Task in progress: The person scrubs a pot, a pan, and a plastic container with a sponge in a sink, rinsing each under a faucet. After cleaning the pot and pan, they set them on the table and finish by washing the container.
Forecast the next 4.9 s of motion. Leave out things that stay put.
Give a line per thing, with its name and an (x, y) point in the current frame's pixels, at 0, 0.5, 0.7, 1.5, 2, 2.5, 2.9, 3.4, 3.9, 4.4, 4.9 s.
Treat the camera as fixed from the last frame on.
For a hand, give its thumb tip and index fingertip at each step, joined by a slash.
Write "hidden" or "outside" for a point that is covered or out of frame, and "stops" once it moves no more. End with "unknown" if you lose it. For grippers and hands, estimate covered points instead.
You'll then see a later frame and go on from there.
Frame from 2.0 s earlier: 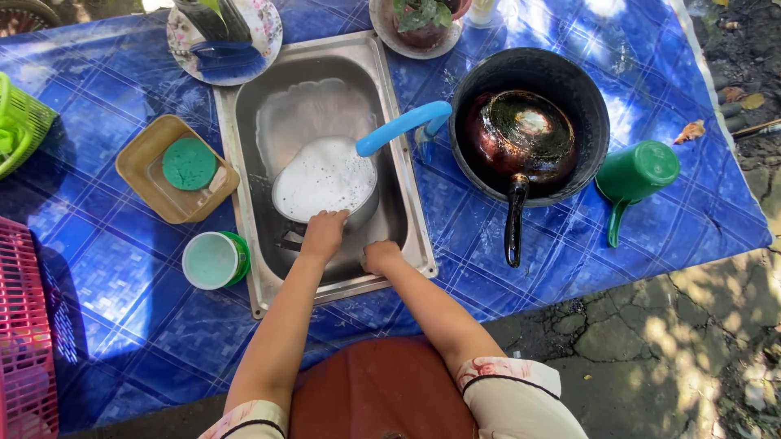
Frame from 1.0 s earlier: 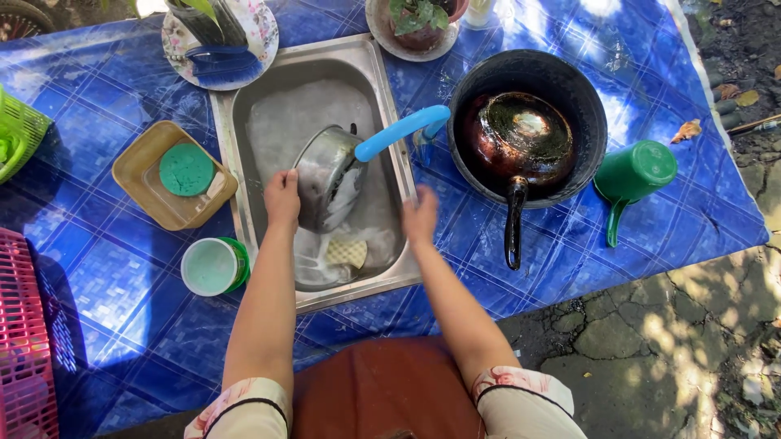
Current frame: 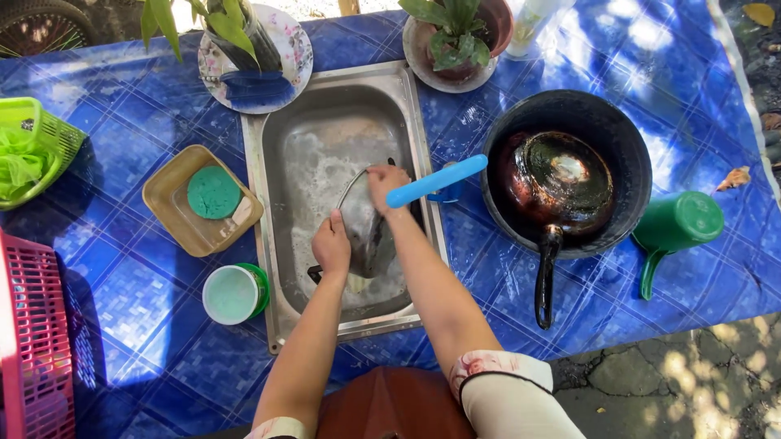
steel pot with black handles: (365, 224) (369, 225) (359, 228) (351, 218) (351, 204) (371, 204) (366, 203) (375, 195) (367, 187) (361, 182) (352, 207)
left hand: (334, 212)/(336, 229) (336, 215)/(338, 229) (331, 213)/(335, 230) (305, 226)/(325, 230) (299, 241)/(315, 232) (383, 216)/(367, 192) (387, 188)/(388, 172) (390, 202)/(387, 176) (390, 191)/(379, 162) (399, 192)/(386, 159) (389, 205)/(388, 184)
right hand: (371, 172)/(368, 170) (386, 175)/(382, 172) (350, 189)/(349, 181) (342, 242)/(350, 213) (411, 203)/(390, 203) (414, 210)/(397, 210) (413, 209)/(399, 210) (415, 198)/(400, 196) (405, 194)/(395, 191) (408, 189)/(397, 191) (402, 199)/(385, 201)

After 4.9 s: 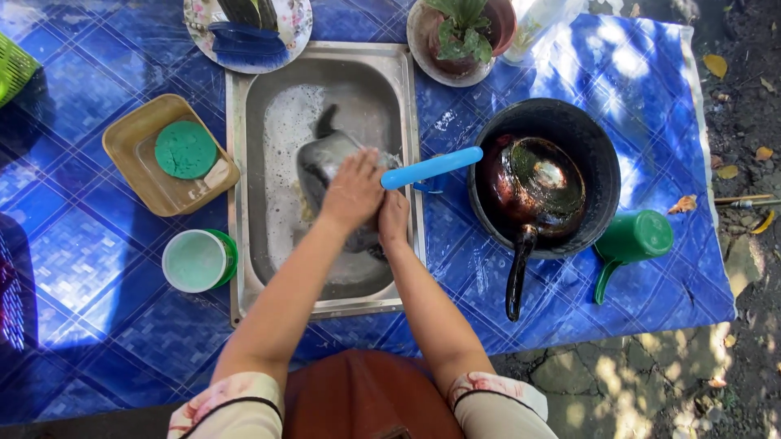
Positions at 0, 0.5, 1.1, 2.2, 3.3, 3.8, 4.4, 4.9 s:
steel pot with black handles: (342, 183) (337, 197) (338, 228) (319, 192) (327, 161) (367, 150) (360, 168) (359, 174)
left hand: (381, 186)/(382, 164) (307, 166)/(302, 191) (286, 214)/(293, 237) (242, 202)/(269, 191) (301, 142)/(308, 139) (396, 198)/(411, 196) (366, 223)/(365, 204) (355, 229)/(355, 211)
right hand: (392, 181)/(375, 181) (367, 155)/(366, 143) (369, 181)/(372, 172) (387, 175)/(365, 182) (364, 201)/(380, 180) (392, 202)/(413, 181) (400, 215)/(430, 182) (396, 218)/(425, 185)

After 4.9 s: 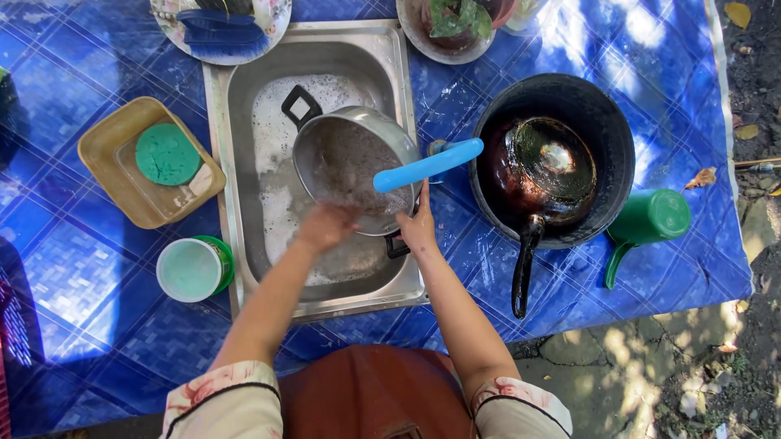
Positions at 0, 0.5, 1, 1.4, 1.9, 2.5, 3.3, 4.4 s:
steel pot with black handles: (356, 169) (343, 167) (324, 177) (356, 226) (351, 230) (341, 211) (319, 199) (337, 174)
left hand: (355, 225)/(355, 205) (326, 211)/(282, 192) (302, 212)/(267, 196) (313, 235)/(295, 210) (313, 242)/(291, 206) (303, 234)/(277, 203) (294, 234)/(257, 205) (325, 204)/(317, 174)
right hand: (397, 216)/(427, 179) (376, 219)/(386, 200) (371, 218)/(380, 200) (362, 196)/(354, 187) (363, 204)/(350, 194) (301, 215)/(293, 197) (323, 247)/(325, 233) (380, 228)/(398, 187)

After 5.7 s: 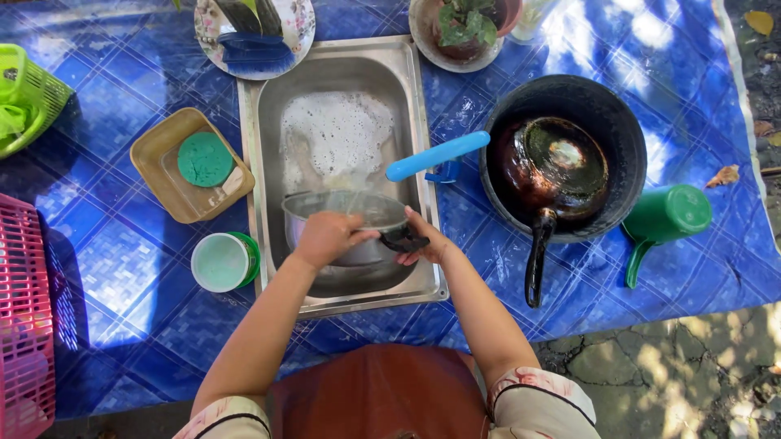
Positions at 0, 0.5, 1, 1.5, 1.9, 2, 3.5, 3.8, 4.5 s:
steel pot with black handles: (347, 227) (358, 248) (568, 170) (580, 130) (567, 155) stops
pale yellow checkered sponge: hidden hidden (346, 184) (346, 184) (346, 184) (346, 184) (361, 230) (358, 204) (365, 216)
tan plastic container: (192, 166) (192, 166) (192, 166) (192, 166) (192, 166) (192, 166) (225, 170) (306, 220) (331, 240)
round green scouring pad: (205, 160) (205, 160) (205, 160) (205, 160) (205, 160) (205, 160) (234, 163) (311, 216) (324, 229)
small white soap bar: (233, 180) (233, 180) (233, 180) (233, 180) (233, 180) (233, 180) (236, 207) (302, 252) (320, 267)
left hand: (374, 236)/(354, 229) (306, 202)/(305, 215) (441, 171)/(433, 129) (530, 168)/(510, 136) (412, 184)/(414, 177) (374, 184)/(373, 178) (222, 217)/(170, 206) (289, 243)/(247, 227) (308, 246)/(275, 226)
right hand: (407, 209)/(392, 235) (422, 218)/(404, 218) (599, 194)/(586, 167) (600, 172)/(591, 161) (574, 179)/(589, 168) (487, 202)/(487, 196) (353, 233)/(360, 225) (348, 218)/(352, 205) (343, 250)/(326, 229)

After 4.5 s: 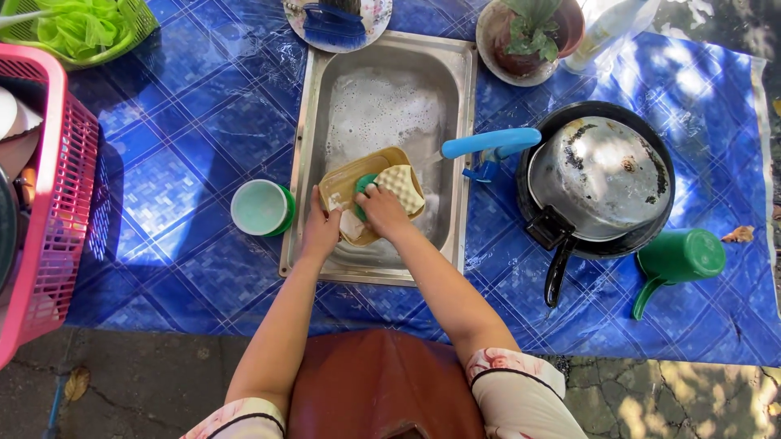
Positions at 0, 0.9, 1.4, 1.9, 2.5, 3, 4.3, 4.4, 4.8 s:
pale yellow checkered sponge: (400, 189) (383, 215) (355, 261) (380, 234) (432, 177) (408, 225) hidden hidden hidden
tan plastic container: (370, 196) (355, 224) (325, 262) (351, 234) (401, 186) (388, 215) (382, 186) stops
round green scouring pad: (365, 187) (352, 213) (332, 273) (354, 240) (396, 187) (393, 196) (413, 179) (408, 200) (387, 192)
small white soap bar: (350, 224) (339, 245) (269, 202) (263, 211) stops
left hand: (338, 208)/(312, 184) (322, 230)/(296, 210) (292, 265)/(282, 249) (320, 237)/(306, 218) (366, 201)/(352, 182) (363, 217)/(348, 205) (403, 186)/(401, 183) (402, 189)/(404, 188) (397, 180)/(403, 174)
right hand: (366, 224)/(356, 200) (339, 249)/(343, 238) (274, 203)/(277, 194) (342, 197)/(346, 192) (401, 198)/(408, 190) (407, 174)/(397, 177) (401, 181)/(400, 178) (402, 187)/(401, 188) (398, 181)/(383, 182)

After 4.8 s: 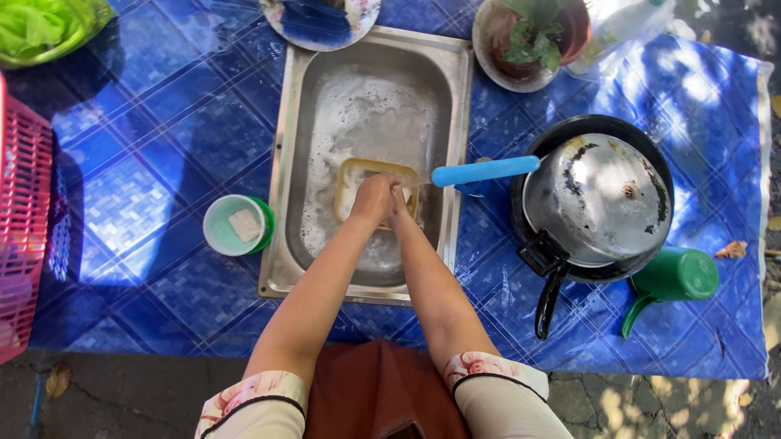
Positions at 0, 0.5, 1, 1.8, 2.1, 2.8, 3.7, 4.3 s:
round green scouring pad: (379, 198) (350, 185) (222, 217) (221, 212) (216, 224) (240, 231) (235, 237) (235, 237)
left hand: (391, 190)/(397, 182) (287, 232)/(282, 225) (231, 242)/(209, 234) (198, 216)/(184, 209) (194, 227)/(175, 216) (214, 230)/(202, 224) (398, 200)/(402, 189) (394, 184)/(395, 172)
right hand: (390, 181)/(375, 181) (344, 182)/(345, 180) (242, 227)/(249, 217) (402, 166)/(401, 182) (410, 163)/(405, 180) (404, 175)/(401, 186) (406, 184)/(404, 188) (468, 202)/(474, 190)

